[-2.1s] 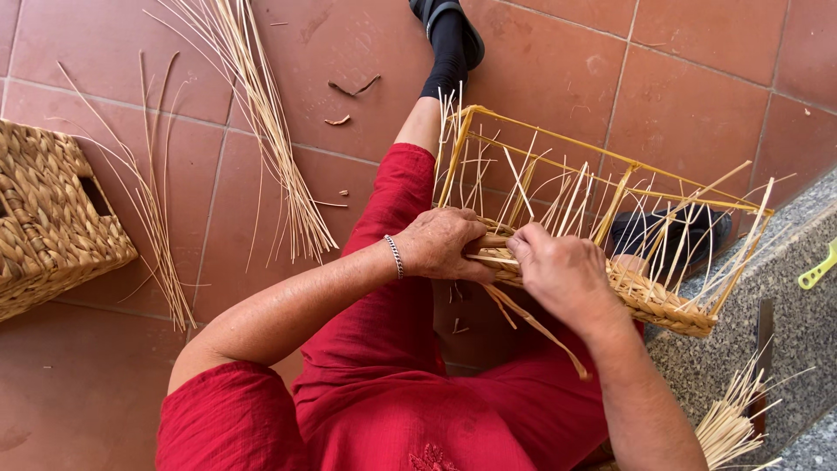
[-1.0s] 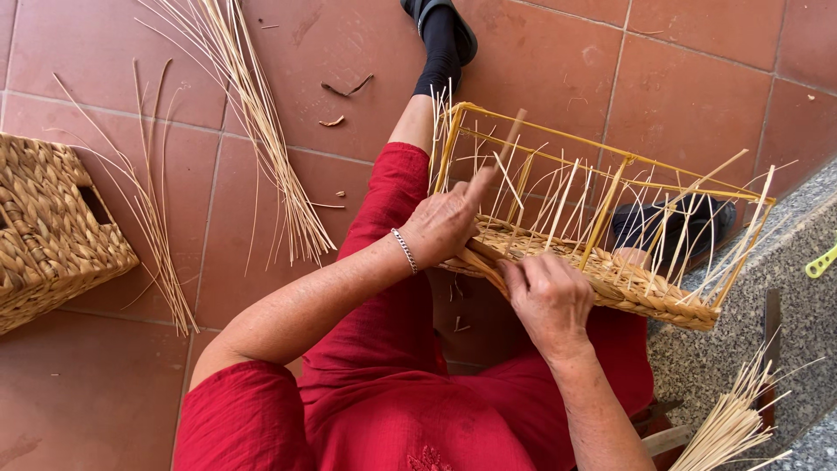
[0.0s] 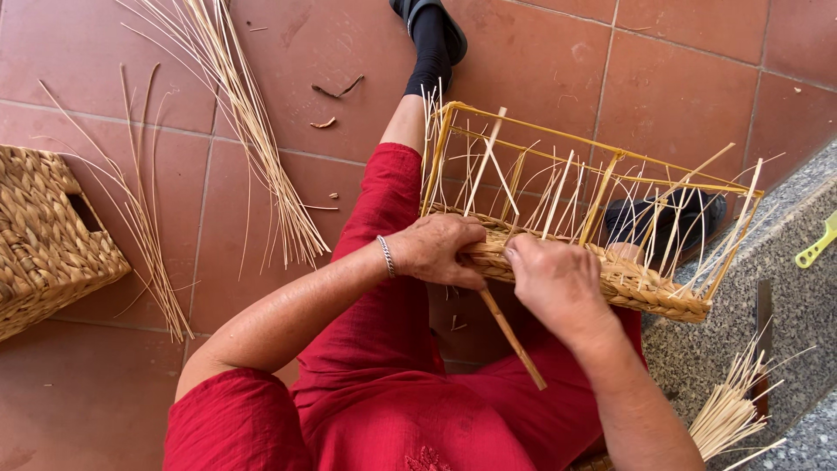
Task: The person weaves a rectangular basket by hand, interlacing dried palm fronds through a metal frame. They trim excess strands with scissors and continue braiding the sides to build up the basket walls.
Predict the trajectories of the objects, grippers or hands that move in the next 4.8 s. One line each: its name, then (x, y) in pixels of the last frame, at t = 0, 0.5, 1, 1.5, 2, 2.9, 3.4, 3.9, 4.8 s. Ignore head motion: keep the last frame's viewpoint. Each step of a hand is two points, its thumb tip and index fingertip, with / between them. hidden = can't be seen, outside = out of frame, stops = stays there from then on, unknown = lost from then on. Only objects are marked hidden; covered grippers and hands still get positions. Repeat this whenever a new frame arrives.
half-woven basket on yellow metal frame: (585, 220) (586, 222) (583, 222) (581, 223) (557, 232) hidden hidden (466, 199) (590, 237)
dried palm frond strand: hidden hidden hidden hidden hidden hidden outside outside (611, 321)
left hand: (477, 280)/(469, 251) (467, 256)/(477, 241) (486, 227)/(485, 215) (417, 226)/(411, 222) (409, 240)/(409, 240) unknown
right hand: (515, 249)/(516, 251) (494, 246)/(507, 248) (501, 264)/(528, 278) (528, 270)/(564, 290) (553, 287)/(578, 309) outside outside (818, 415)/(813, 412) (496, 261)/(503, 260)

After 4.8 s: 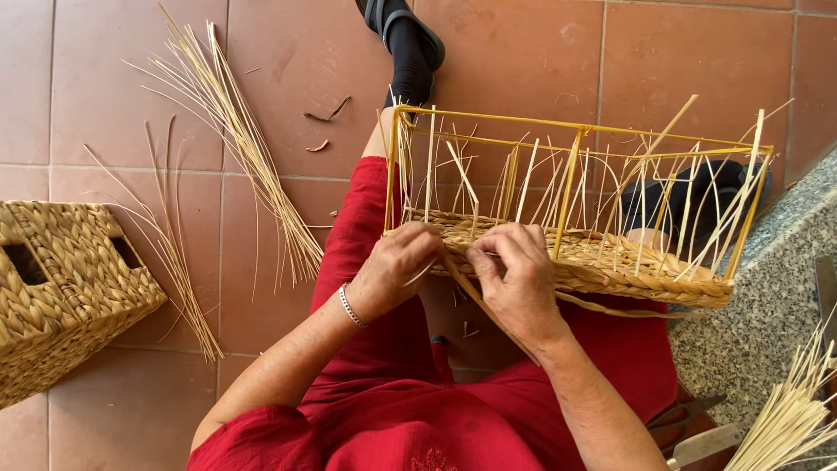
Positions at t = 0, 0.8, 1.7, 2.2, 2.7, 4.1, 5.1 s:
half-woven basket on yellow metal frame: (569, 216) (567, 212) (568, 216) (567, 218) (542, 227) (480, 208) (573, 218)
dried palm frond strand: (602, 309) (580, 297) (585, 299) (597, 307) (501, 304) hidden hidden
dried palm frond strand: hidden hidden hidden hidden hidden outside (615, 295)
left hand: (437, 259)/(438, 250) (445, 235)/(457, 202) (470, 263)/(474, 245) (465, 261)/(461, 250) (450, 256)/(459, 217) (399, 227)/(393, 200) (456, 288)/(454, 280)
right hand: (469, 253)/(476, 251) (466, 277)/(470, 257) (480, 262)/(477, 253) (496, 255)/(524, 262) (555, 311)/(573, 321) outside (488, 258)/(499, 257)

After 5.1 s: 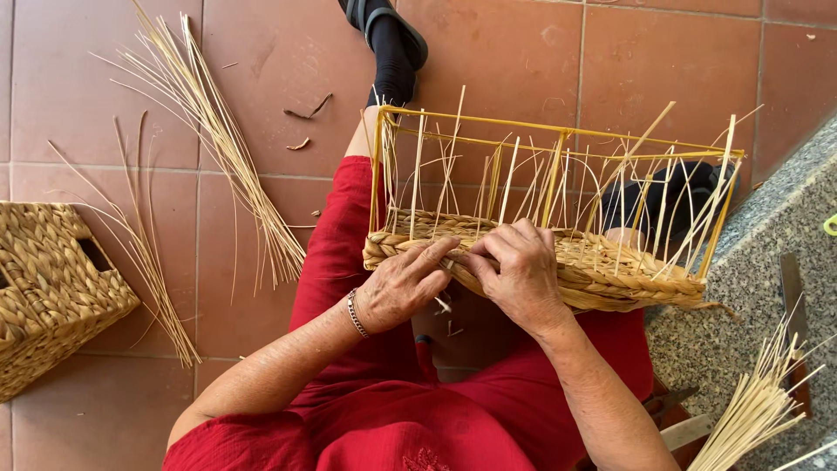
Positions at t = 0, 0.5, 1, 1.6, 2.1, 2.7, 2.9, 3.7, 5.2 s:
left hand: (436, 285)/(434, 277) (452, 236)/(450, 194) (466, 241)/(473, 236) (487, 280)/(467, 259) (459, 279)/(466, 267) (473, 248)/(466, 246) (478, 242)/(471, 239) (465, 281)/(492, 252) (496, 249)/(491, 240)
right hand: (467, 256)/(478, 255) (485, 264)/(491, 256) (507, 279)/(506, 274) (512, 251)/(512, 250) (492, 250)/(509, 246) (509, 273)/(531, 282) (513, 280)/(530, 286) (535, 251)/(535, 251) (549, 285)/(560, 299)

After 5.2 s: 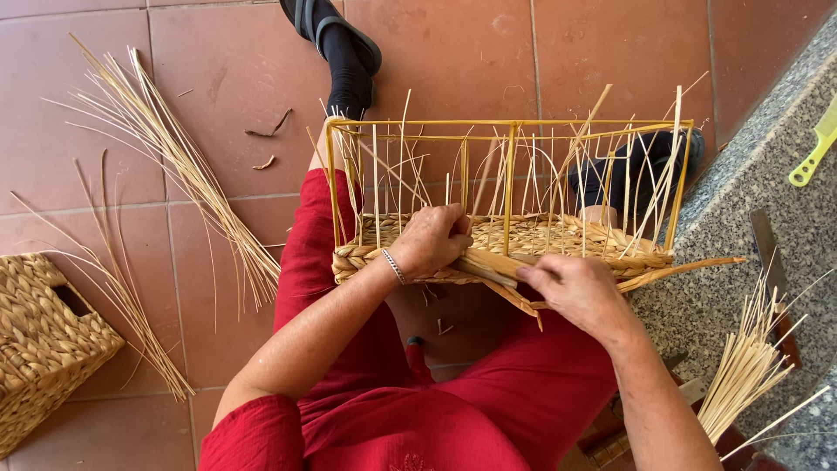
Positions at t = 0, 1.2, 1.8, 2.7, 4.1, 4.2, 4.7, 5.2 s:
black metal scissors: (670, 362) (670, 362) (670, 362) (670, 362) (676, 382) (630, 384) (459, 293) (448, 286)
left hand: (469, 239)/(463, 231) (499, 271)/(482, 252) (469, 276)/(473, 268) (482, 235)/(477, 224) (400, 275)/(401, 266) (402, 275)/(401, 267) (415, 279)/(410, 271) (421, 281)/(417, 274)
right hand: (523, 268)/(537, 281) (511, 252)/(522, 255) (488, 246)/(505, 242) (631, 294)/(656, 277) (648, 365)/(677, 365) (594, 367)/(634, 336) (458, 315)/(468, 279) (453, 310)/(459, 277)

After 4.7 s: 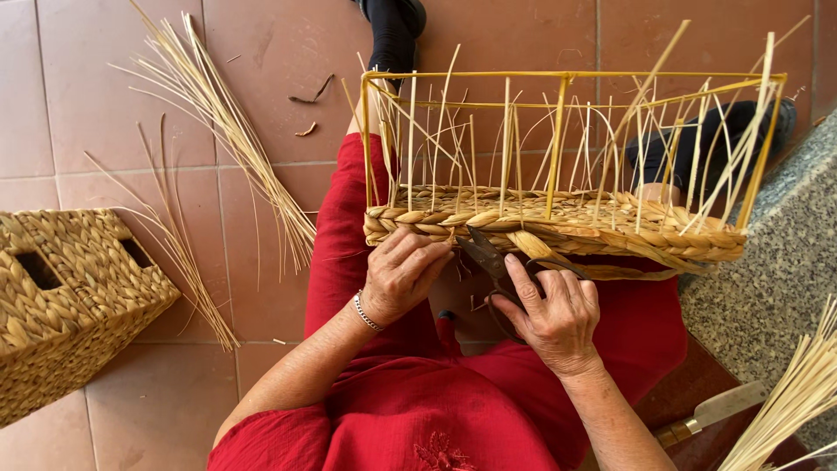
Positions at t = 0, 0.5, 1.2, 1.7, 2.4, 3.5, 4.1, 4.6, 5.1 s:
half-woven basket on yellow metal frame: (560, 177) (562, 174) (557, 172) (560, 170) (530, 191) hidden hidden (493, 167) (560, 191)
black metal scissors: (497, 268) (484, 259) (521, 279) (534, 294) (744, 401) (707, 392) stops
dried palm frond strand: hidden hidden hidden hidden hidden hidden outside outside (761, 325)
left hand: (450, 253)/(445, 243) (457, 255)/(452, 247) (446, 321)/(457, 307) (435, 251)/(450, 218) (473, 250)/(481, 216) unknown
right hand: (495, 294)/(508, 256) (490, 288)/(499, 253) (520, 296)/(549, 261) (525, 310)/(553, 277) (701, 381)/(751, 382) outside outside outside (607, 304)/(616, 296)

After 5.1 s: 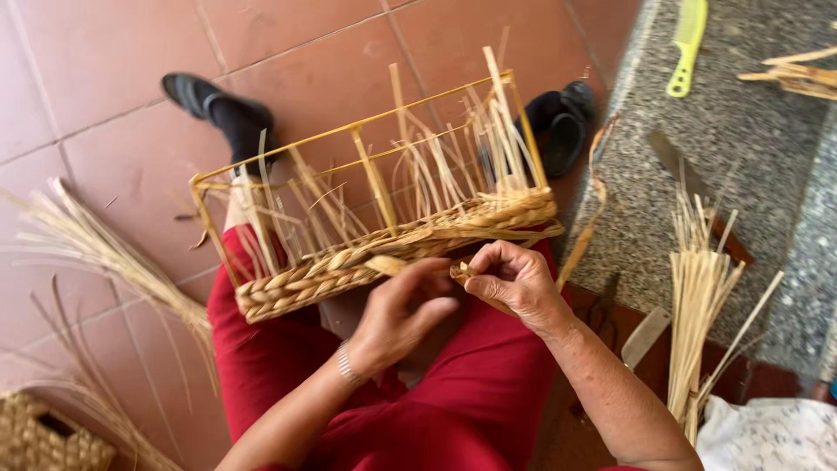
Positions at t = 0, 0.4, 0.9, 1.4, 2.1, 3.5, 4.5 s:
dried palm frond strand: (578, 249) (522, 297) (563, 325) (554, 279) (554, 273) (563, 258) (561, 270)
left hand: (444, 306)/(439, 268) (420, 287)/(427, 274) (479, 369)/(477, 356) (372, 249)/(364, 231) (378, 227)/(369, 221) (395, 231)/(394, 232) (238, 245)/(243, 255)
right hand: (470, 281)/(475, 272) (543, 223)/(535, 222) (595, 231)/(595, 227) (404, 239)/(412, 236) (404, 237)/(402, 225) (404, 200)/(396, 193) (431, 210)/(423, 217)

